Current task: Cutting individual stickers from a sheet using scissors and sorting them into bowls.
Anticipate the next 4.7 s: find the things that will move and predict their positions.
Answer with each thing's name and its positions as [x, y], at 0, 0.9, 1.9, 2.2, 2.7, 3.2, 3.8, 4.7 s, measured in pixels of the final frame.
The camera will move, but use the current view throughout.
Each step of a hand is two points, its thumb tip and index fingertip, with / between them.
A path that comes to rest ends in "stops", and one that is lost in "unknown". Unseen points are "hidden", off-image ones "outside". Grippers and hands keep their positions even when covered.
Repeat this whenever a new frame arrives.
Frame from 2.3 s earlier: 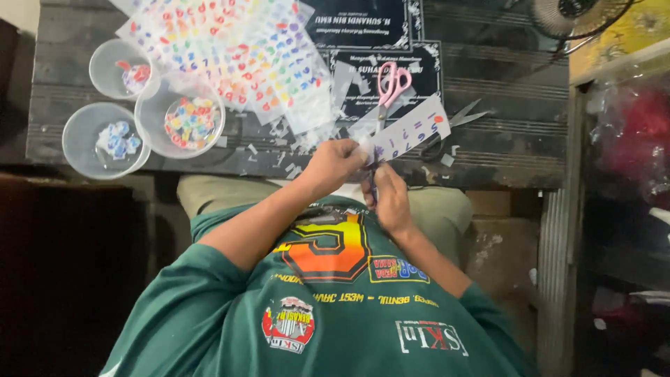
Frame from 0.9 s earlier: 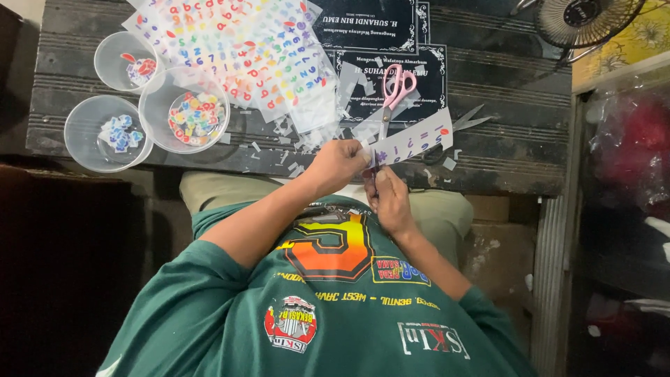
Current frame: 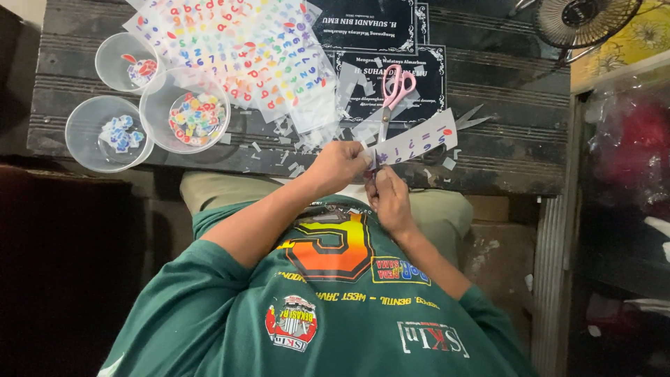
strip of number stickers: [416, 139] [419, 145] [416, 154] [413, 156] [414, 154] stops

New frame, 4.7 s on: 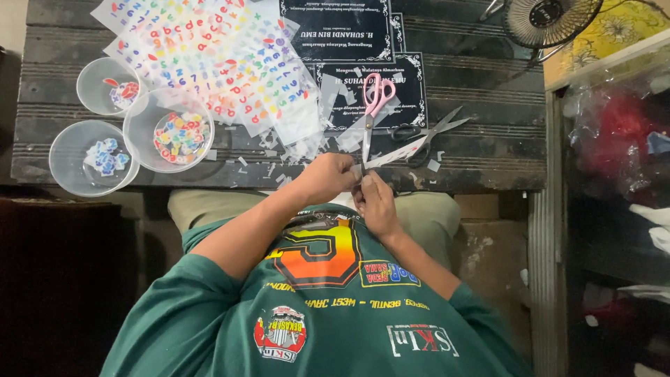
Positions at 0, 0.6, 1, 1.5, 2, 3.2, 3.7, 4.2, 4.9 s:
small purple-handled scissors: [362, 179] [363, 179] [363, 179] [362, 179] [363, 179] [361, 179] [360, 176] [359, 175] [364, 165]
strip of number stickers: [398, 154] [392, 155] [394, 155] [396, 155] [398, 156] [393, 153] [394, 149] [392, 149] [372, 143]
left hand: [354, 172]/[347, 181] [357, 173]/[350, 182] [355, 172]/[348, 181] [353, 176]/[345, 183] [356, 177]/[347, 185] [355, 177]/[345, 184] [349, 177]/[342, 185] [351, 173]/[345, 179] [348, 166]/[346, 167]
right hand: [369, 176]/[357, 197] [369, 175]/[356, 195] [369, 176]/[359, 197] [367, 175]/[356, 196] [368, 175]/[356, 195] [367, 175]/[355, 192] [365, 175]/[354, 191] [366, 170]/[354, 187] [370, 162]/[355, 177]

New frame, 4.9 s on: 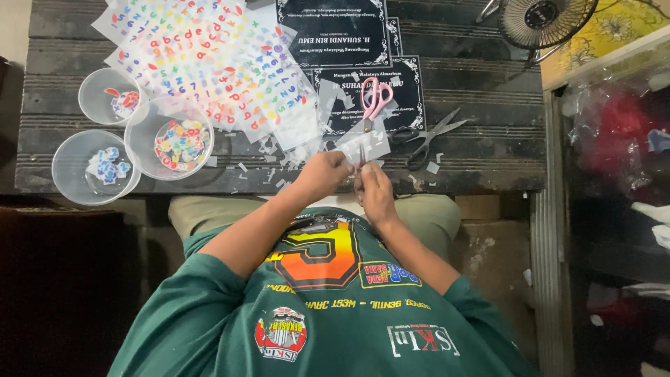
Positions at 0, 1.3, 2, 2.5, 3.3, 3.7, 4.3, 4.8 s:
small purple-handled scissors: [362, 168] [371, 171] [374, 173] [372, 179] [366, 177] stops
small purple sticker piece: [349, 165] [353, 184] [354, 174] [352, 156] [356, 163] stops
left hand: [346, 169]/[345, 170] [348, 179]/[353, 165] [350, 179]/[348, 178] [348, 152]/[347, 151] [355, 165]/[353, 161] stops
right hand: [368, 164]/[354, 180] [358, 178]/[359, 170] [359, 178]/[363, 170] [382, 171]/[363, 166] [371, 174]/[355, 196] stops

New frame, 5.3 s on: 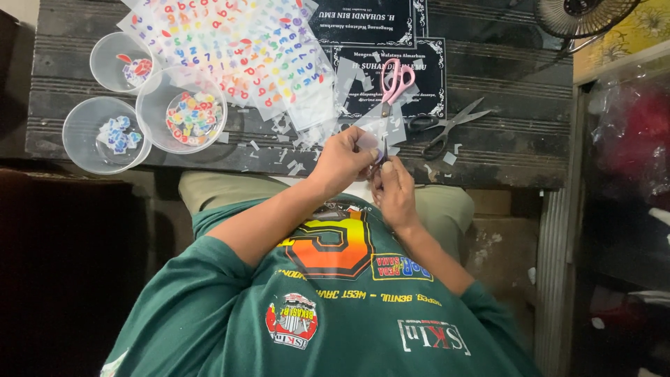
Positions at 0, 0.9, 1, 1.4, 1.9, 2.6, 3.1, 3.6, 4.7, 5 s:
small purple sticker piece: [374, 147] [373, 143] [373, 143] [373, 144] [375, 142] [375, 143] [375, 142] [374, 146] [389, 153] [388, 152]
left hand: [372, 153]/[373, 147] [371, 153]/[366, 137] [370, 154]/[368, 141] [370, 156]/[368, 139] [373, 152]/[371, 139] [375, 152]/[372, 139] [375, 153]/[373, 140] [372, 156]/[372, 141] [390, 155]/[382, 154] [387, 158]/[375, 159]

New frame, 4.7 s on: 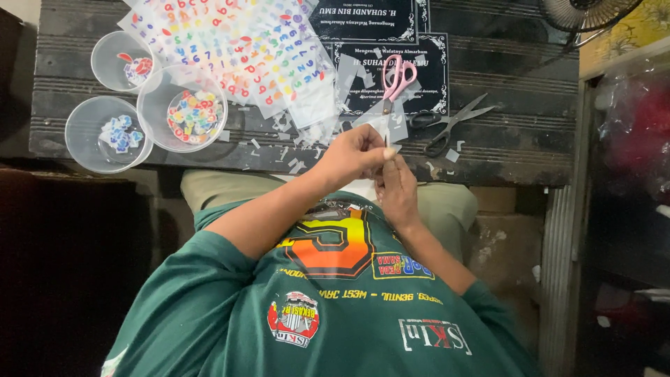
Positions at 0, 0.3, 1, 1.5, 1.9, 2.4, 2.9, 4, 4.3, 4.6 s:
small purple sticker piece: [390, 150] [389, 148] [378, 140] [379, 141] [380, 141] [379, 142] [381, 143] [392, 144] stops
left hand: [391, 151]/[383, 150] [388, 154]/[376, 156] [380, 148]/[372, 158] [379, 149]/[372, 160] [380, 150]/[373, 160] [377, 151]/[374, 157] [375, 152]/[374, 154] [381, 150]/[378, 154] stops

